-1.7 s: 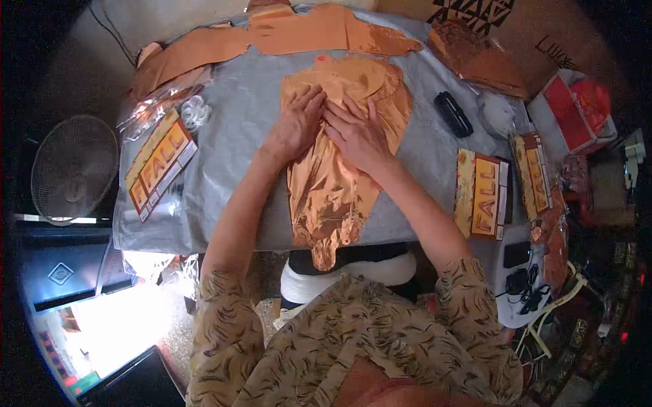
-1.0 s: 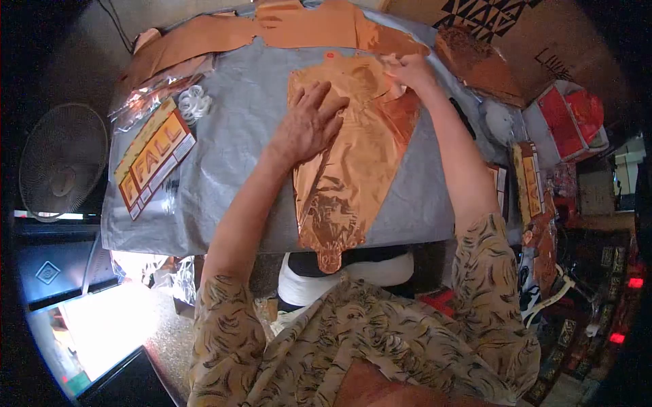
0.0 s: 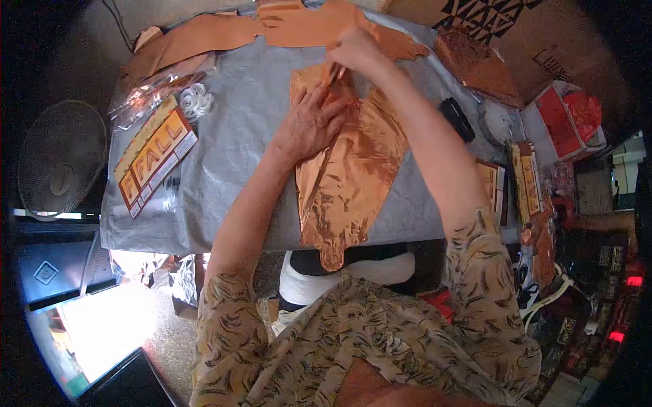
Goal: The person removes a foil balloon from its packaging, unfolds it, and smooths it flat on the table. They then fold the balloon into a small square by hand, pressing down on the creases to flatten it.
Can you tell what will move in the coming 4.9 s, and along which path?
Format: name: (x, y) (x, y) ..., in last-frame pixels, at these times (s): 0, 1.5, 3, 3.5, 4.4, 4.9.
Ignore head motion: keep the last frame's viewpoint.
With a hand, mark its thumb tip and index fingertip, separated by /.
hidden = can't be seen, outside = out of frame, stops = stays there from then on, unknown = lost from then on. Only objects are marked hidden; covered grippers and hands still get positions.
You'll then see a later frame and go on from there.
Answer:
left hand: (344, 120)/(349, 103) (341, 119)/(347, 102) (343, 124)/(340, 103) (337, 109)/(326, 80) (340, 125)/(348, 105) (340, 123)/(345, 106)
right hand: (322, 60)/(335, 59) (358, 119)/(356, 91) (360, 123)/(353, 97) (361, 118)/(352, 95) (364, 104)/(353, 92) (349, 67)/(343, 56)

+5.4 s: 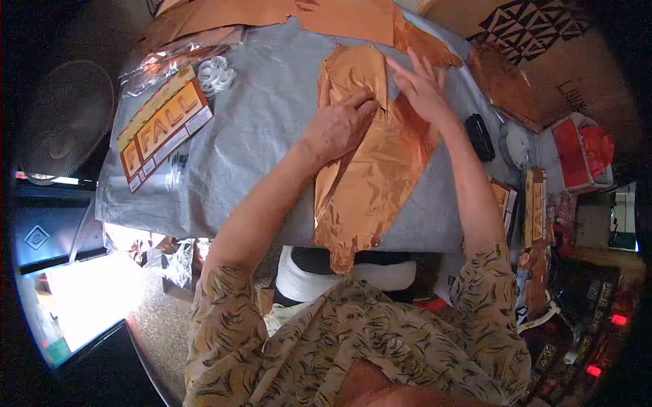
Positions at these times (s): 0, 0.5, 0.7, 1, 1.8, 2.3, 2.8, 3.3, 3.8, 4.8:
left hand: (367, 118)/(375, 104) (369, 117)/(375, 105) (369, 118)/(375, 105) (368, 118)/(377, 102) (369, 119)/(375, 103) (370, 118)/(376, 102) (371, 119)/(376, 103) (369, 118)/(373, 103) (371, 119)/(377, 103) (360, 131)/(360, 112)
right hand: (396, 77)/(390, 60) (390, 92)/(380, 77) (388, 94)/(381, 76) (386, 106)/(381, 78) (386, 91)/(384, 68) (434, 106)/(447, 107) (443, 110)/(444, 113) (436, 116)/(440, 126) (437, 114)/(442, 122) (404, 131)/(411, 110)

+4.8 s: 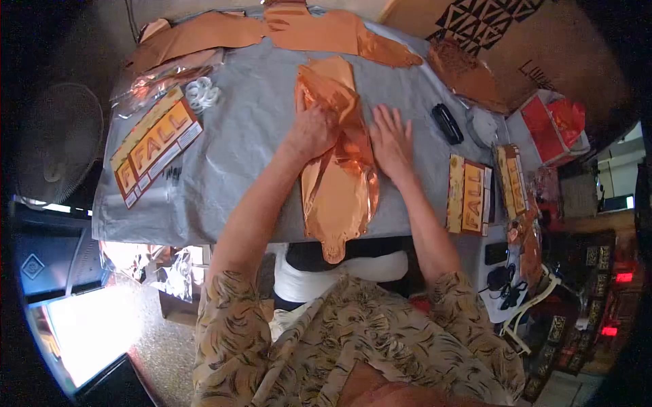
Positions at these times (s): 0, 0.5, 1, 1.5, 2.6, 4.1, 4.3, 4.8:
copper foil balloon: (340, 158) (334, 159) (333, 161) (331, 159) (329, 153) stops
left hand: (335, 132)/(334, 116) (342, 126)/(348, 96) (331, 124)/(336, 101) (354, 88)/(356, 80) (363, 100)/(355, 80) (293, 68)/(278, 73) (298, 85)/(284, 88) (304, 70)/(305, 75)
right hand: (375, 127)/(379, 108) (352, 128)/(360, 106) unknown

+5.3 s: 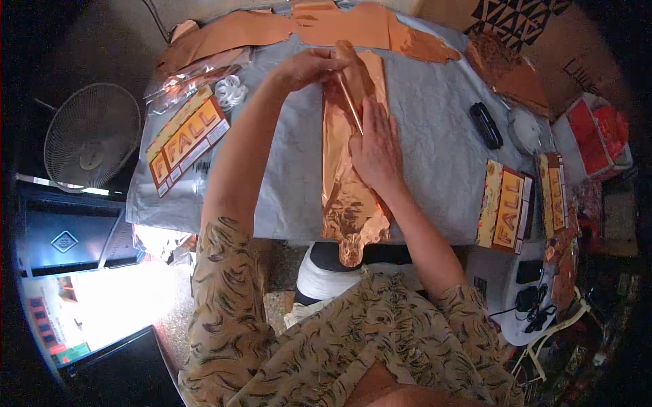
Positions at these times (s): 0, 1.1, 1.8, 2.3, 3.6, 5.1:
left hand: (347, 61)/(345, 70) (331, 73)/(319, 60) (336, 69)/(332, 70) (341, 56)/(343, 68) (382, 103)/(391, 75) (385, 108)/(388, 73)
right hand: (359, 134)/(370, 99) (342, 139)/(346, 107) (347, 138)/(362, 102) (355, 133)/(361, 102) (336, 144)/(341, 112) (374, 172)/(356, 156)

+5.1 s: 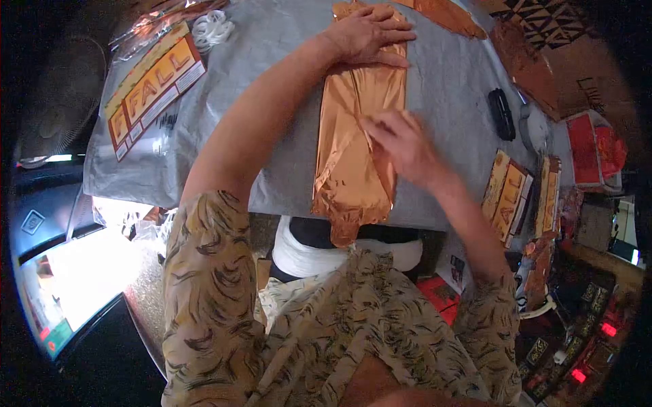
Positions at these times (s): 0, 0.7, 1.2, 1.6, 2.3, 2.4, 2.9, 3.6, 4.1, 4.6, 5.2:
copper foil balloon: (360, 124) (361, 121) (364, 118) (365, 122) (374, 71) (385, 66) (376, 54) (374, 56) stops
left hand: (405, 70)/(412, 33) (402, 69)/(413, 35) (364, 45)/(382, 18) (317, 131)/(353, 116) (349, 113)/(364, 101) (359, 91)/(344, 88) (355, 67)/(348, 76) (356, 54)/(347, 64) (338, 85)/(329, 73) (333, 86)/(323, 83) (335, 88)/(323, 85)
right hand: (382, 142)/(363, 120) (402, 122)/(368, 109) (400, 125)/(372, 110) (399, 126)/(374, 111) (400, 121)/(397, 95) (401, 115)/(403, 99) (401, 107)/(407, 101) (397, 106)/(405, 102) (394, 101)/(405, 102) (395, 98)/(406, 103) (377, 70)/(394, 40)

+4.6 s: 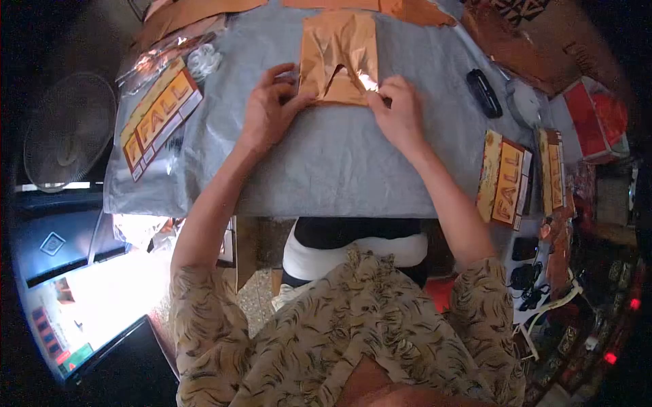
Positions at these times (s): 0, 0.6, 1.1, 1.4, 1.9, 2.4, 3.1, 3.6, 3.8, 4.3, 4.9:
copper foil balloon: (339, 58) (335, 60) (332, 60) (332, 61) (334, 61) (339, 62) (339, 60) (335, 45) (341, 40) (374, 130) (355, 124)
left hand: (309, 95)/(302, 94) (311, 96)/(302, 96) (311, 99)/(300, 96) (306, 100)/(301, 89) (332, 100)/(318, 59) (333, 101)/(316, 59) (333, 101)/(316, 59) (328, 93)/(287, 46) (312, 67)/(273, 22) (341, 103)/(358, 83) (301, 76)/(301, 64)
right hand: (369, 96)/(381, 99) (343, 73)/(354, 43) (337, 66)/(356, 42) (336, 66)/(347, 40) (339, 64)/(348, 40) (361, 18)/(370, 8) (355, 39)/(370, 25) (351, 21)/(354, 17) (382, 47)/(387, 38) (413, 159)/(404, 146) (355, 109)/(369, 72)

